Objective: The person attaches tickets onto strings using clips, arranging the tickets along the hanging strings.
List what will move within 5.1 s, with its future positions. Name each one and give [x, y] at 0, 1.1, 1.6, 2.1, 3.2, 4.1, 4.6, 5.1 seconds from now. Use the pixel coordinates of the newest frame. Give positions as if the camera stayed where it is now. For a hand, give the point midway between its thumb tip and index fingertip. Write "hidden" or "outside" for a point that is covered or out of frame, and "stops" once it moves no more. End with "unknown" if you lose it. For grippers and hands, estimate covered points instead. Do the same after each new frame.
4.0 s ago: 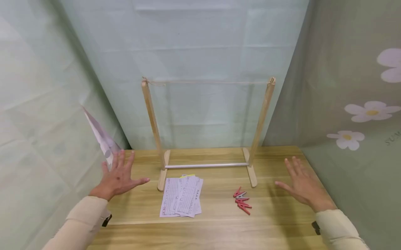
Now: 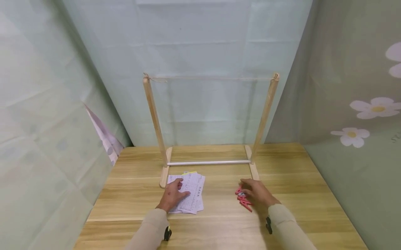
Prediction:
white printed ticket: [190, 192] [191, 193] [191, 193] [191, 192] [190, 187] [189, 175] [186, 166] [184, 162]
red plastic clip: [239, 190] [242, 188] [243, 188] [244, 188] [246, 188] stops
left hand: [179, 188] [181, 188] [181, 188] [180, 188] [178, 184] [176, 172] [173, 163] [171, 159]
right hand: [235, 187] [238, 188] [241, 190] [242, 190] [243, 189] stops

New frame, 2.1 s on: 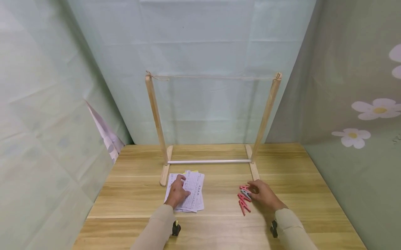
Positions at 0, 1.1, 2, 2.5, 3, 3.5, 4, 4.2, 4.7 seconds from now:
white printed ticket: [191, 190] [190, 185] [190, 174] [187, 165] [185, 161] [181, 150] [178, 141] [177, 140] [175, 133]
red plastic clip: [244, 187] [246, 187] [247, 186] [248, 187] [248, 187] [249, 183] [248, 172] [246, 170] [246, 163]
left hand: [180, 187] [179, 182] [176, 171] [174, 161] [171, 157] [167, 148] [161, 136] [160, 135] [157, 129]
right hand: [242, 190] [243, 189] [245, 188] [246, 189] [245, 190] [245, 185] [242, 175] [241, 172] [242, 164]

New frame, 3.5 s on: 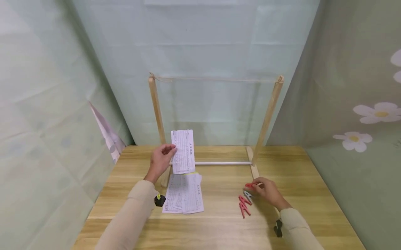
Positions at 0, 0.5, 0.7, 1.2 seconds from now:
white printed ticket: [183, 151] [180, 142] [179, 141] [177, 134]
red plastic clip: [250, 185] [249, 174] [248, 172] [247, 164]
left hand: [169, 149] [163, 137] [162, 136] [159, 130]
right hand: [246, 186] [243, 177] [243, 174] [243, 166]

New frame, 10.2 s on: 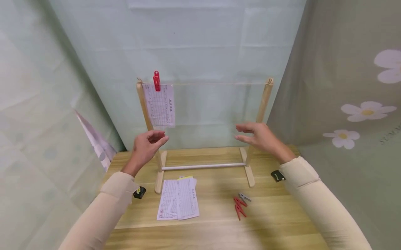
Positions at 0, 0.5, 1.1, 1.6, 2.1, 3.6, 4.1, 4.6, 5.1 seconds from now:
left hand: [159, 136] [161, 145] [162, 156] [164, 166] [166, 173] [169, 183] [169, 185] stops
right hand: [230, 132] [241, 146] [246, 162] [246, 173] [245, 182] [243, 196] [241, 199] stops

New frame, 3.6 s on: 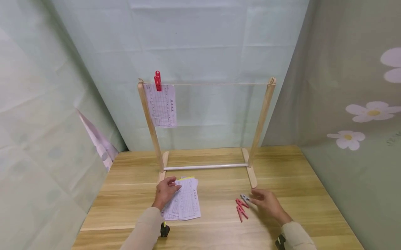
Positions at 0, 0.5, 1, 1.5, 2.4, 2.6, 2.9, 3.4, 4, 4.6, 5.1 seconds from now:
white ticket with yellow edge: [189, 199] [189, 199] [189, 199] [188, 199] [187, 198] [187, 198] [186, 198] [186, 197] [186, 194] [187, 192] [189, 187]
gray plastic clip: [246, 199] [246, 199] [246, 199] [246, 199] [246, 198] [246, 197] [246, 197] [247, 197] [246, 192] [245, 187] [246, 179]
left hand: [170, 183] [171, 185] [171, 186] [172, 187] [172, 186] [172, 186] [172, 186] [171, 186] [173, 183] [175, 177] [177, 173]
right hand: [245, 197] [243, 200] [242, 201] [243, 202] [244, 203] [244, 202] [244, 202] [244, 201] [245, 195] [245, 189] [244, 179]

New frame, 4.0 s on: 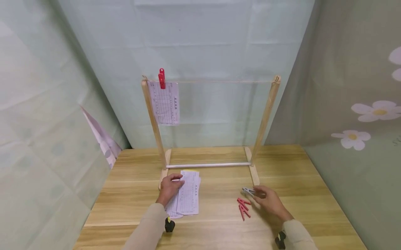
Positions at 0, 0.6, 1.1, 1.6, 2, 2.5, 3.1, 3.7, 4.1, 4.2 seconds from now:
white ticket with yellow edge: [189, 192] [190, 190] [192, 184] [191, 179] [194, 172] [194, 163] [195, 155] [198, 141] [199, 136] [200, 135]
gray plastic clip: [249, 191] [248, 186] [249, 177] [249, 168] [248, 162] [250, 151] [246, 143] [241, 133] [238, 126] [237, 124]
left hand: [176, 181] [177, 175] [180, 171] [180, 166] [180, 160] [180, 151] [181, 142] [182, 129] [183, 124] [183, 123]
right hand: [247, 194] [248, 188] [247, 178] [248, 169] [248, 162] [249, 148] [245, 138] [239, 128] [235, 119] [233, 117]

